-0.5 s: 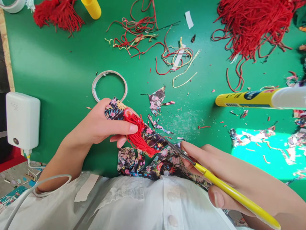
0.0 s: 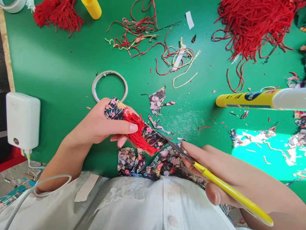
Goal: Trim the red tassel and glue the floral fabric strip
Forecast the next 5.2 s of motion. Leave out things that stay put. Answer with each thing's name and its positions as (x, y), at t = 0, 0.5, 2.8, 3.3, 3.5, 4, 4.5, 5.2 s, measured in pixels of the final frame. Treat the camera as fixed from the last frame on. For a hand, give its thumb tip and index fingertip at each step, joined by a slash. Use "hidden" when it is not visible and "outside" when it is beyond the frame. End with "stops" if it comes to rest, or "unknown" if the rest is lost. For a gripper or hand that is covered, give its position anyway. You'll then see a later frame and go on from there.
scissors with red and yellow handles: (203, 170) (203, 166) hidden (203, 164) (203, 163) (205, 153) (206, 149) (211, 142)
floral strip with red tassel: (134, 127) (133, 125) (146, 118) (145, 117) (145, 116) (146, 117) (163, 130) (165, 133)
left hand: (144, 129)/(129, 129) (144, 127)/(131, 130) (153, 131)/(152, 127) (154, 125)/(147, 134) (154, 125)/(143, 136) (152, 128)/(148, 134) unknown
right hand: (205, 188)/(186, 168) (197, 175)/(197, 169) unknown

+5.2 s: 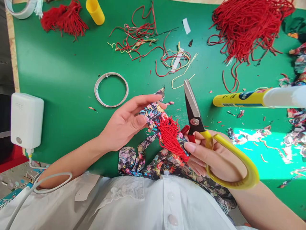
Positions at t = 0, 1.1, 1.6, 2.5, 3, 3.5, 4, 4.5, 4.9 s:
scissors with red and yellow handles: (208, 139) (216, 134) (205, 145) (191, 163) (199, 152) (183, 120) (188, 127) (190, 130) (190, 130)
yellow glue stick: (258, 98) (258, 98) (258, 98) (258, 98) (258, 98) (258, 98) (258, 98) (290, 105) hidden
floral strip with red tassel: (165, 131) (163, 133) (164, 135) (158, 132) (151, 131) (153, 129) (149, 128) (153, 126) (151, 126)
left hand: (148, 116)/(159, 99) (155, 121)/(147, 124) (157, 124)/(153, 124) (174, 155)/(155, 115) (166, 149)/(162, 126) (164, 133)/(156, 112) (160, 128)/(150, 109) (166, 132)/(156, 114) (163, 130)/(155, 122)
right hand: (182, 142)/(195, 153) (188, 134)/(193, 143) (173, 147)/(188, 152) (166, 154)/(179, 158) (179, 149)/(191, 148) (184, 127)/(189, 117) (188, 128)/(196, 126) (238, 98)/(242, 92) (204, 151)/(209, 132)

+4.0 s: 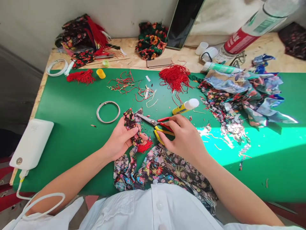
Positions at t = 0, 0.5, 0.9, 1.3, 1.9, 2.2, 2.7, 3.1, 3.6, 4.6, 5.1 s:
yellow glue stick: (185, 107) (186, 106) (164, 129) (165, 148) (159, 152) (158, 152) (159, 151) (157, 154) (156, 157) (154, 162) (160, 154)
floral strip with red tassel: (135, 130) (138, 129) (137, 130) (140, 135) (143, 135) stops
left hand: (141, 127)/(135, 119) (145, 129)/(139, 122) (144, 130)/(140, 129) (146, 137)/(144, 135) (149, 143)/(142, 140) (148, 143)/(143, 139) (148, 143)/(141, 140) (145, 142)/(139, 140) (145, 140)/(140, 140) (145, 140)/(141, 139) (147, 141)/(142, 139)
right hand: (161, 130)/(166, 128) (178, 108)/(181, 106) (166, 135)/(166, 124) (160, 147)/(162, 143) (152, 151)/(154, 149) (151, 151)/(153, 148) (152, 148)/(155, 147) (151, 151)/(153, 149) (150, 154)/(153, 152) (149, 160)/(150, 157) (153, 150)/(156, 149)

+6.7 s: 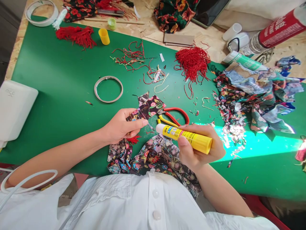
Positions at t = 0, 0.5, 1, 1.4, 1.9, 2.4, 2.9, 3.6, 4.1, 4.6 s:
yellow glue stick: (185, 137) (185, 137) (197, 112) (207, 94) stops
floral strip with red tassel: (145, 112) (146, 112) (144, 111) (144, 112) (148, 110) (147, 113) (166, 138) (176, 141) outside outside
left hand: (150, 121)/(137, 123) (152, 124)/(144, 122) (152, 119)/(145, 118) (151, 126)/(144, 118) (151, 127)/(145, 121) (153, 130)/(143, 124) (162, 154)/(164, 122) (172, 122)/(178, 112) outside outside

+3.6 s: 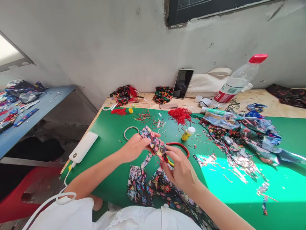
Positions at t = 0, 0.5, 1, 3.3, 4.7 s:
scissors with red and yellow handles: (173, 152) (173, 152) (173, 152) (173, 152) (167, 148)
yellow glue stick: (188, 134) (188, 134) (190, 133) (184, 137) (129, 112)
floral strip with red tassel: (155, 144) (128, 84) (128, 89) (129, 92) (129, 92)
left hand: (154, 139)/(161, 138) (126, 81)/(128, 81) (123, 84)/(125, 82) (125, 81)/(126, 83) (133, 113)/(130, 113)
right hand: (164, 159)/(164, 154) (182, 140)/(194, 135) (185, 133)/(192, 129) (180, 138)/(182, 137) (170, 149)/(170, 146)

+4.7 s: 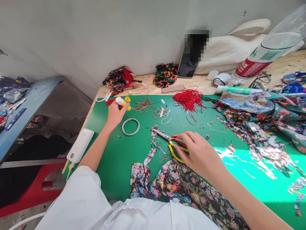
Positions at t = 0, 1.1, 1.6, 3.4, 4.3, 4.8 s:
scissors with red and yellow handles: (173, 142) (179, 135) (139, 133) (122, 129) stops
large floral fabric piece: (177, 187) (177, 187) (162, 184) (141, 168) (134, 154) (129, 157)
small floral fabric scraps: (225, 152) (225, 152) (225, 152) (225, 152) (225, 152) (249, 154)
left hand: (129, 104)/(126, 104) (146, 132)/(148, 128) (138, 127)/(139, 135) (121, 158)/(123, 162) (146, 161)/(146, 161) (140, 162)/(132, 165)
right hand: (176, 144)/(176, 140) (185, 144)/(184, 139) (156, 180)/(152, 166) (145, 156)/(141, 137) (160, 167)/(153, 149) (202, 145)/(210, 130)

